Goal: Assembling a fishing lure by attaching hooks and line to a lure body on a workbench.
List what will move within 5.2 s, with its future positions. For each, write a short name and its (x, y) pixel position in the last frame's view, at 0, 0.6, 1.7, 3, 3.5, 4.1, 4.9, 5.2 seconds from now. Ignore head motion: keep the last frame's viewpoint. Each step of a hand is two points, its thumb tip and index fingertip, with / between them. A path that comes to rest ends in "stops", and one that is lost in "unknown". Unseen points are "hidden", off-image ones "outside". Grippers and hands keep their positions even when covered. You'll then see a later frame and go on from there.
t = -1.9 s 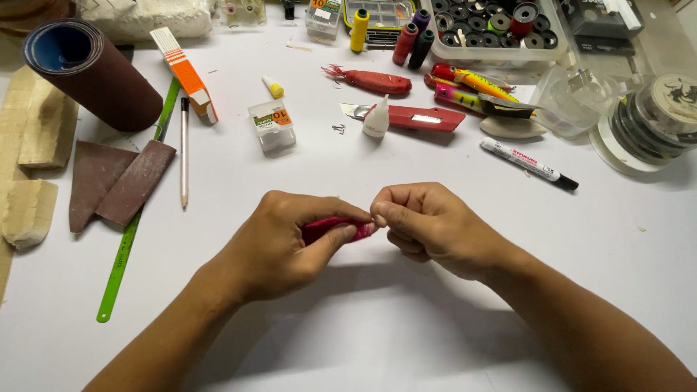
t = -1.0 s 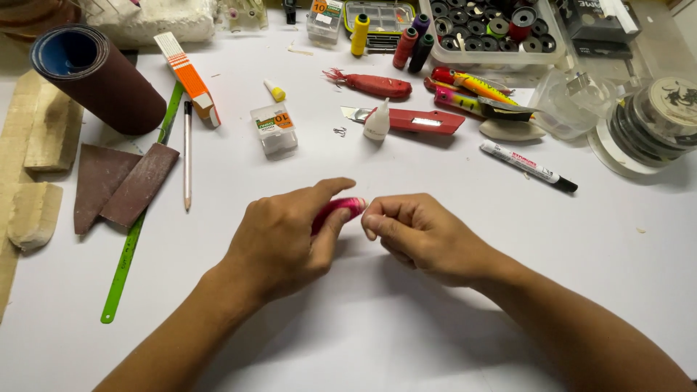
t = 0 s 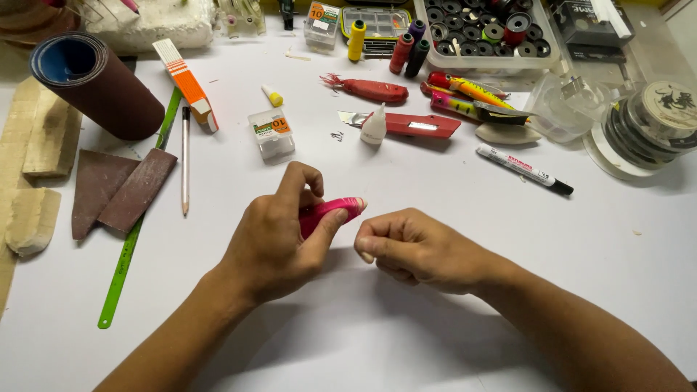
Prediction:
pink thread-wrapped wooden lure body: (330, 215) (332, 216) (336, 239) (341, 255) (339, 248) (339, 249) (330, 221) (343, 260)
left hand: (344, 215)/(317, 200) (345, 216)/(313, 206) (362, 241)/(326, 224) (360, 254)/(329, 234) (359, 247)/(328, 230) (356, 252)/(331, 235) (342, 220)/(309, 216) (370, 265)/(333, 245)
right hand: (358, 243)/(377, 265) (359, 242)/(377, 266) (374, 227)/(391, 252) (370, 224)/(390, 246) (364, 220)/(389, 239) (368, 218)/(388, 242) (349, 252)/(367, 276) (371, 214)/(391, 239)

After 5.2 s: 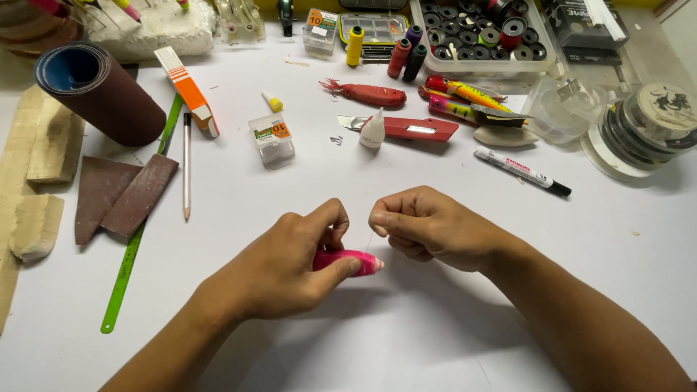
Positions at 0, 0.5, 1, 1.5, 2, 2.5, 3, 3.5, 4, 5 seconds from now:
pink thread-wrapped wooden lure body: (344, 262) (343, 255) (343, 259) (342, 258) (348, 268) (345, 243) (332, 225) (330, 219) (334, 228) (339, 231)
left hand: (371, 268)/(335, 248) (369, 256)/(325, 237) (362, 259)/(327, 241) (363, 256)/(326, 241) (363, 269)/(332, 249) (362, 244)/(326, 233) (346, 222)/(310, 221) (343, 214)/(303, 220) (348, 230)/(319, 224) (355, 233)/(323, 228)
right hand: (372, 217)/(391, 241) (369, 233)/(388, 257) (367, 236)/(391, 261) (368, 228)/(399, 247) (373, 235)/(395, 261) (378, 215)/(393, 241) (358, 254)/(376, 278) (359, 252)/(379, 277) (372, 230)/(385, 260) (379, 220)/(394, 249)

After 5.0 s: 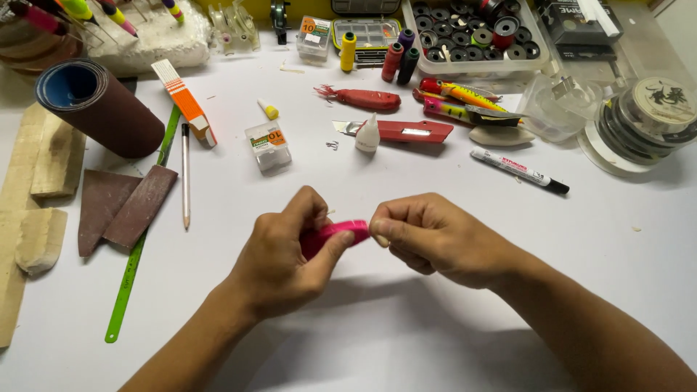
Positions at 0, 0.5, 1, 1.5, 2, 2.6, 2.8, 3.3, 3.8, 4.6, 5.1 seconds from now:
pink thread-wrapped wooden lure body: (333, 236) (332, 238) (333, 238) (336, 247) (324, 222) (325, 226) (337, 244) (340, 258) (338, 246) (333, 241) (337, 258)
left hand: (349, 237)/(317, 234) (347, 240)/(313, 235) (347, 238)/(311, 234) (349, 243)/(307, 237) (333, 217)/(290, 223) (332, 221)/(291, 224) (346, 239)/(335, 230) (367, 269)/(372, 250) (356, 253)/(339, 233) (359, 249)/(349, 238) (353, 263)/(330, 259)
right hand: (373, 224)/(389, 252) (368, 232)/(382, 261) (370, 229)/(384, 257) (369, 222)/(379, 251) (356, 255)/(369, 281) (356, 256)/(375, 283) (369, 225)/(376, 252) (373, 215)/(380, 242) (368, 220)/(368, 247) (354, 257)/(370, 274) (364, 235)/(374, 262)

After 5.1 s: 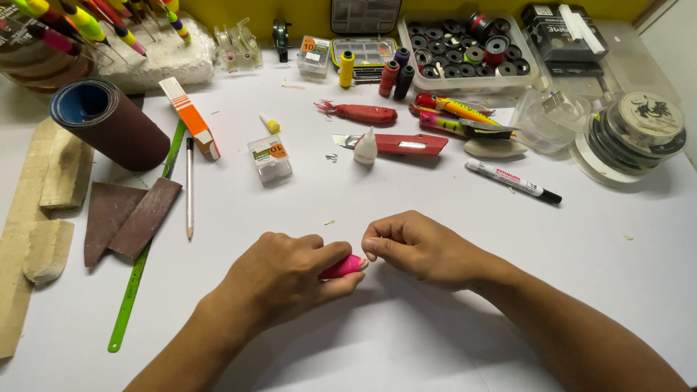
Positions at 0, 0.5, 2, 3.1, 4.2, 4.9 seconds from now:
pink thread-wrapped wooden lure body: (338, 267) (329, 246) (325, 244) (326, 251) (318, 237) (324, 242)
left hand: (353, 272)/(330, 267) (347, 249)/(340, 243) (345, 252)/(311, 259) (350, 259)/(312, 272) (344, 245)/(345, 249) (345, 248)/(328, 251)
right hand: (364, 244)/(373, 270) (359, 254)/(369, 278) (357, 252)/(371, 275) (365, 273)/(368, 289) (357, 306)/(359, 314) (362, 278)/(353, 193)

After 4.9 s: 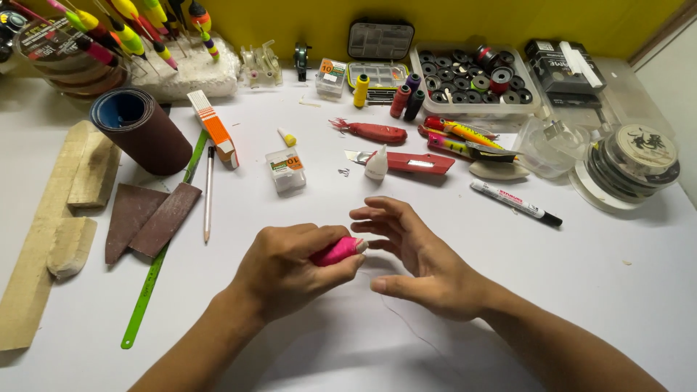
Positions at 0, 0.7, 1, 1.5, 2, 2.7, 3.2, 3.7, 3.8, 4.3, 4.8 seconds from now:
pink thread-wrapped wooden lure body: (335, 250) (339, 251) (337, 248) (343, 257) (339, 256) (335, 250) (337, 249) (353, 281) (347, 268) (335, 251) (350, 282)
left hand: (356, 257)/(339, 259) (355, 247)/(332, 238) (349, 247)/(330, 240) (354, 251)/(331, 255) (344, 257)/(327, 260) (355, 258)/(346, 247) (357, 245)/(354, 251) (367, 283)/(343, 278) (358, 275)/(342, 269) (351, 256)/(347, 246) (367, 293)/(344, 283)
right hand: (373, 285)/(366, 204) (376, 239)/(362, 250) (370, 258)/(352, 251) (373, 251)/(366, 257) (366, 267)/(356, 266) (376, 260)/(357, 253) (376, 264)/(364, 264) (375, 246)/(378, 267) (368, 253)/(365, 270) (374, 255)/(359, 254) (370, 248)/(378, 269)

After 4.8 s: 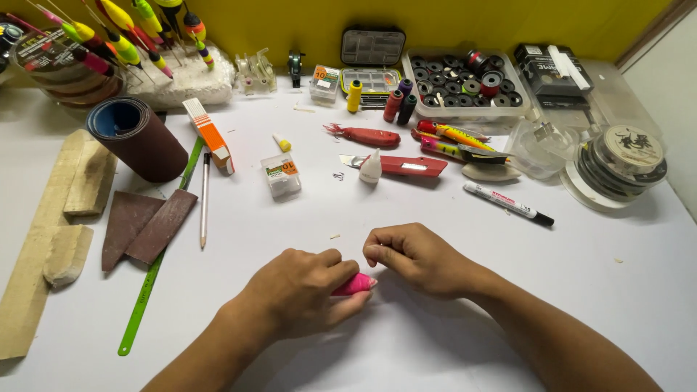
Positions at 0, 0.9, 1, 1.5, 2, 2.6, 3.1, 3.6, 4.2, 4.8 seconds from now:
pink thread-wrapped wooden lure body: (348, 284) (337, 257) (333, 247) (347, 283) (332, 258) (342, 251) (339, 264) (338, 261) (347, 243) (340, 253)
left hand: (365, 295)/(342, 286) (354, 264)/(326, 261) (350, 251)/(324, 251) (364, 286)/(334, 286) (350, 260)/(319, 265) (352, 252)/(340, 256) (354, 271)/(341, 264) (350, 263)/(327, 261) (354, 251)/(360, 236) (354, 266)/(356, 246)
right hand: (368, 251)/(376, 271) (364, 260)/(364, 278) (365, 254)/(367, 269) (362, 261)/(378, 282) (368, 268)/(356, 278) (382, 261)/(371, 273) (377, 262)/(359, 267) (372, 260)/(371, 274) (375, 256)/(375, 271) (373, 260)/(377, 275)

